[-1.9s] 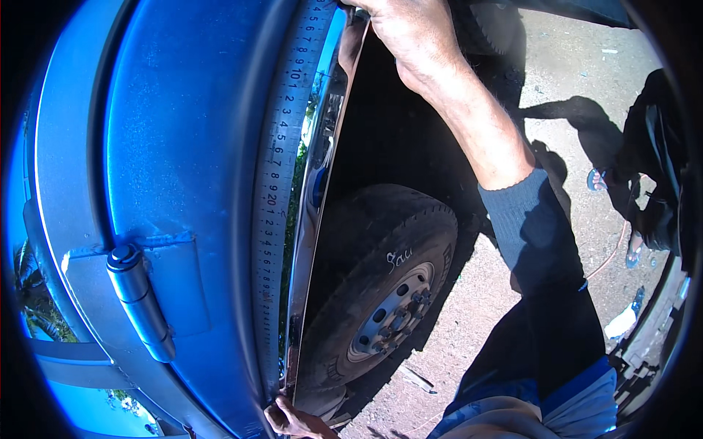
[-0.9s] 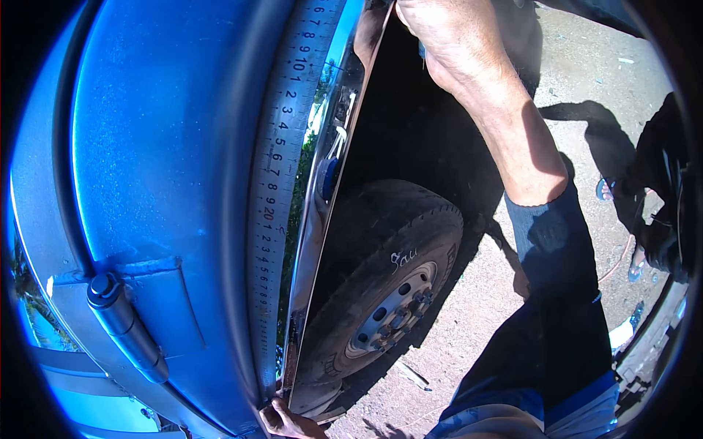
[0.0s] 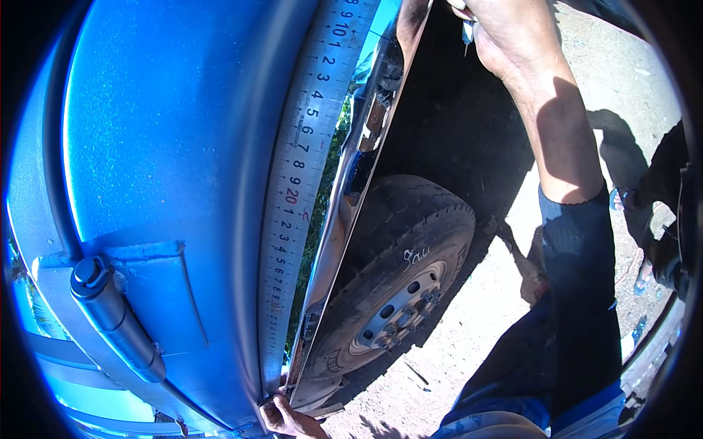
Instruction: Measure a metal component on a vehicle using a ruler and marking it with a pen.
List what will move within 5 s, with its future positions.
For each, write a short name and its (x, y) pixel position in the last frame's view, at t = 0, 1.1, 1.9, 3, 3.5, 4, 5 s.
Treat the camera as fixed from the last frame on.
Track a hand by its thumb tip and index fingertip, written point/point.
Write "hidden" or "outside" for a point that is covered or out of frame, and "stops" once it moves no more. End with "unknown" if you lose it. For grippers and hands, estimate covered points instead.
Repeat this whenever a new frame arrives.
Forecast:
long steel ruler: (290, 209) (292, 211) (286, 212) (296, 207) (285, 194) (273, 184) (283, 207)
white pen with blue cap: (468, 31) (463, 31) (455, 30) (471, 21) outside outside hidden
left hand: (276, 395)/(280, 399) (276, 394)/(279, 398) (274, 396)/(277, 398) (271, 393)/(274, 394) (272, 371)/(271, 371) (270, 365)/(268, 365) (274, 392)/(276, 393)

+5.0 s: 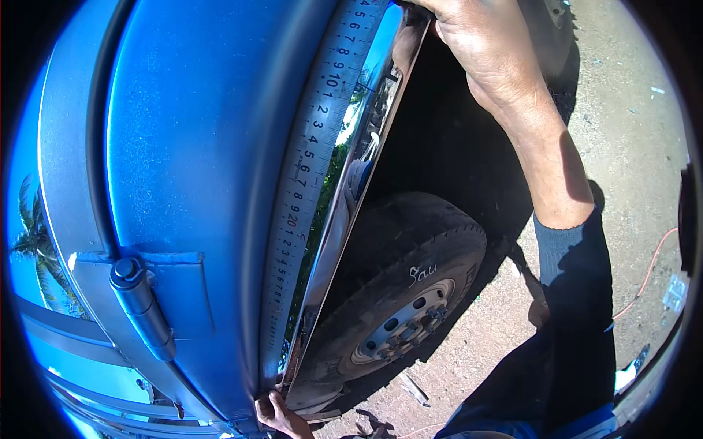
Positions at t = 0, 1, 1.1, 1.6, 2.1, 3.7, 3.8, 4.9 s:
long steel ruler: (293, 222) (300, 228) (301, 229) (310, 232) (308, 231) (372, 289) (375, 285) (324, 320)
white pen with blue cap: hidden (467, 57) (463, 59) outside (466, 18) (526, 11) (523, 4) outside
left hand: (271, 390)/(274, 392) (272, 393)/(278, 399) (272, 393)/(278, 400) (274, 393)/(278, 398) (274, 392)/(277, 397) (310, 390)/(313, 390) (309, 392)/(312, 393) (295, 377)/(296, 386)

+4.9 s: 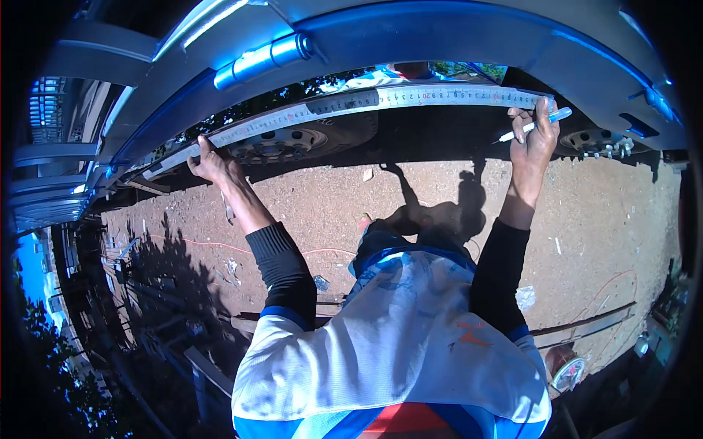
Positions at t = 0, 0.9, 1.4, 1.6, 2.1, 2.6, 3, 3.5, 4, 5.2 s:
long steel ruler: (299, 114) (273, 120) (323, 107) stops
white pen with blue cap: (533, 126) (536, 123) (539, 121) (540, 121) (541, 122) (542, 123) (545, 124) stops
left hand: (201, 137)/(191, 147) (196, 142)/(204, 141) stops

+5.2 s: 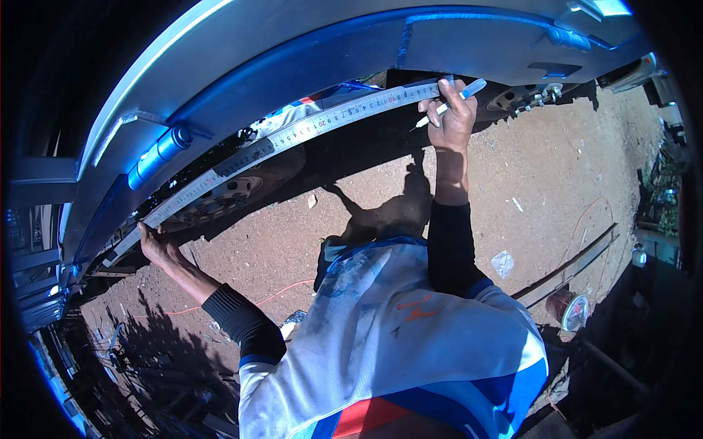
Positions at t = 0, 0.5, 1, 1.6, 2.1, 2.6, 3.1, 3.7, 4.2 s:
long steel ruler: (234, 164) (234, 166) (233, 164) (233, 163) (230, 166) (231, 165) (221, 172) (209, 177) (224, 171)
right hand: (445, 79)/(440, 82) (444, 80)/(439, 82) (446, 81)/(443, 86) (444, 78)/(439, 85) (442, 78)/(439, 84) (454, 79)/(452, 83) (457, 78)/(457, 84) (455, 75)/(454, 82) (449, 76)/(451, 84)

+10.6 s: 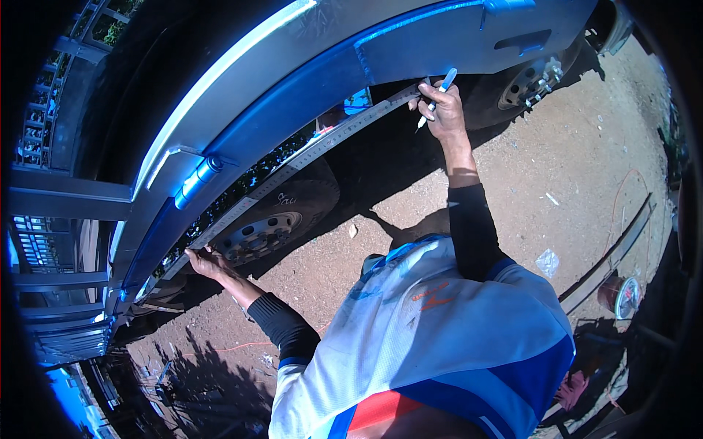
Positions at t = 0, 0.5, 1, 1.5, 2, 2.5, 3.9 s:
long steel ruler: (267, 185) (265, 187) (266, 188) (267, 186) (255, 197) (240, 200) (267, 185)
white pen with blue cap: (436, 99) (436, 99) (437, 100) (439, 99) (447, 94) (447, 88) (437, 98)
right hand: (423, 83)/(431, 86) (422, 83)/(433, 83) (424, 83)/(435, 83) (427, 81)/(435, 89) (439, 78)/(440, 84) (439, 66)/(438, 69) (425, 81)/(437, 91)

